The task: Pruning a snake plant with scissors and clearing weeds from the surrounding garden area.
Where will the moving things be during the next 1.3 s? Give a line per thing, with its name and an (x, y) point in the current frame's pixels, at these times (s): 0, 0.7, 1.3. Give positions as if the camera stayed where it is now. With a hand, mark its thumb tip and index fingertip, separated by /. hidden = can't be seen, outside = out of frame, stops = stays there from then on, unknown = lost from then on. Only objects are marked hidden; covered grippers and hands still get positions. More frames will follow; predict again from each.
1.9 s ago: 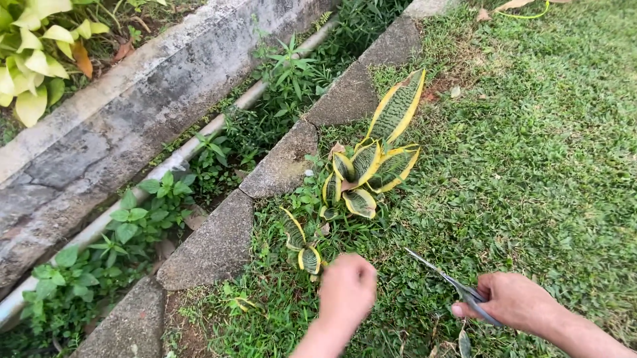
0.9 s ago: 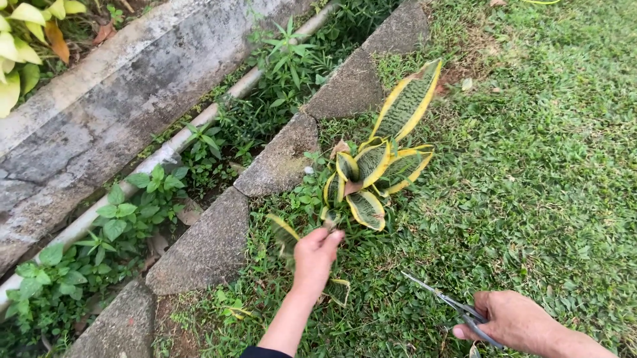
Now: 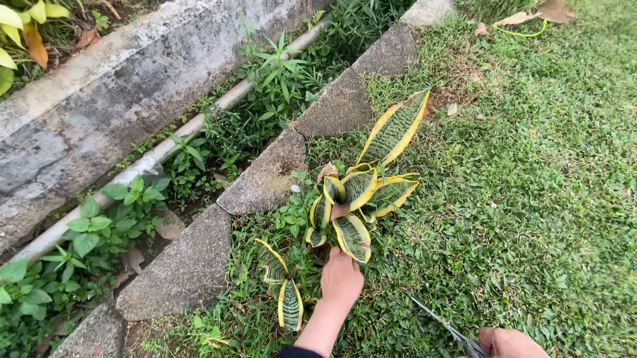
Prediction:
grey-handled scissors: (455, 333) (504, 339) (483, 295)
left hand: (353, 262)/(354, 257) outside outside/(367, 314)
right hand: outside/(488, 357) outside (495, 342)/(510, 325)

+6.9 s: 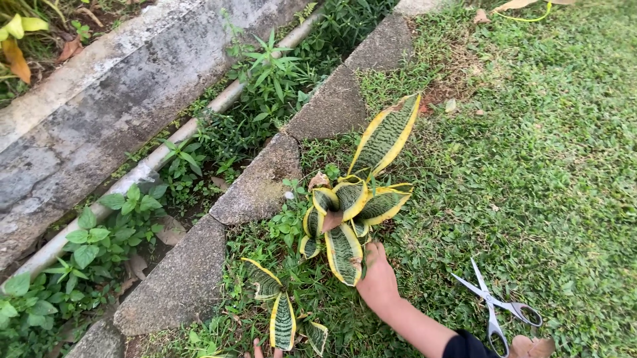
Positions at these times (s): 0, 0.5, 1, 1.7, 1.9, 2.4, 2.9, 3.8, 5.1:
bunch of green weeds and dry bits: hidden hidden hidden (314, 289) (273, 240) (289, 220) (293, 221) (230, 250) (424, 314)
right hand: (352, 270)/(361, 257) (344, 258)/(340, 253) (347, 263)/(356, 257) (312, 289)/(322, 288) (286, 250)/(293, 242) (292, 240)/(298, 223) (301, 244)/(304, 226) (265, 276)/(264, 259) (448, 328)/(442, 311)

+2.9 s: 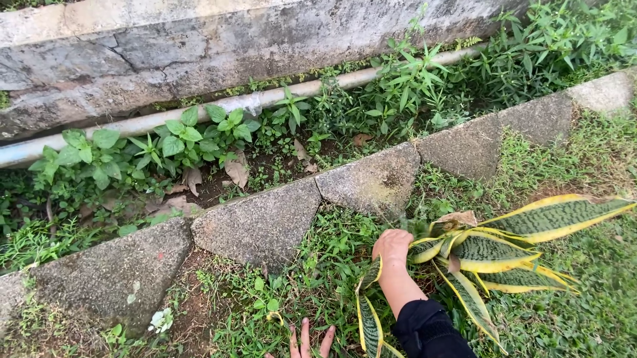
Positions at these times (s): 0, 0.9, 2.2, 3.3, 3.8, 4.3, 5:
pinkish-brown dry leaf: (454, 265) (454, 265) (454, 265) (454, 265) (454, 265) (454, 265) (446, 254)
bunch of green weeds and dry bits: (396, 225) (333, 219) outside outside outside hidden hidden
left hand: (333, 344)/(331, 325) (312, 344)/(320, 318) outside/(329, 341) outside/(320, 317) outside/(326, 321) outside/(328, 322) (304, 327)/(315, 310)
right hand: (387, 248)/(399, 234) (346, 259)/(351, 243) outside outside outside outside (462, 277)/(469, 285)

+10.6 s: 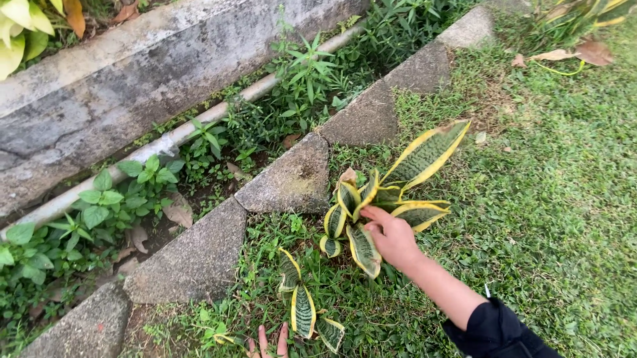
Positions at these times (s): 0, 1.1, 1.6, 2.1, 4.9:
left hand: (285, 345)/(284, 326) (285, 343)/(286, 325) (284, 340)/(286, 323) (280, 336)/(288, 315) (272, 317)/(271, 301)
right hand: (373, 225)/(364, 210) (368, 231)/(364, 227) (373, 243)/(370, 241) (529, 355)/(531, 357) (511, 347)/(523, 332)

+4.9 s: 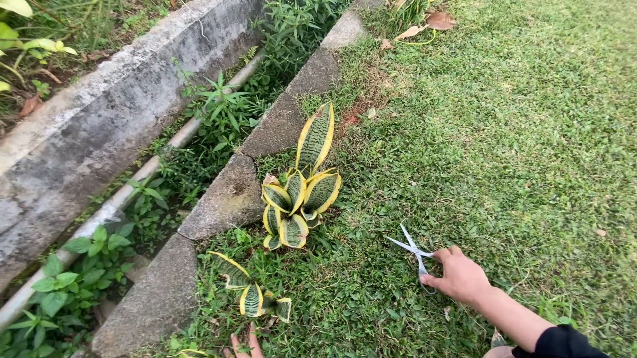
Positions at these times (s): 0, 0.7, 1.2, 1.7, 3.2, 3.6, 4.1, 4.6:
grey-handled scissors: (418, 253) (435, 248) (491, 222) (554, 194) (384, 145) (362, 119) (329, 122) (324, 120)
left hand: (252, 334)/(248, 320) (152, 250)/(147, 239) (186, 267)/(188, 258) (187, 243)/(190, 234) (232, 166)/(235, 159) (260, 146)/(264, 139) (291, 121)/(288, 112) (305, 115)/(306, 112)
right hand: (426, 271)/(436, 257) (432, 280)/(433, 277) unknown

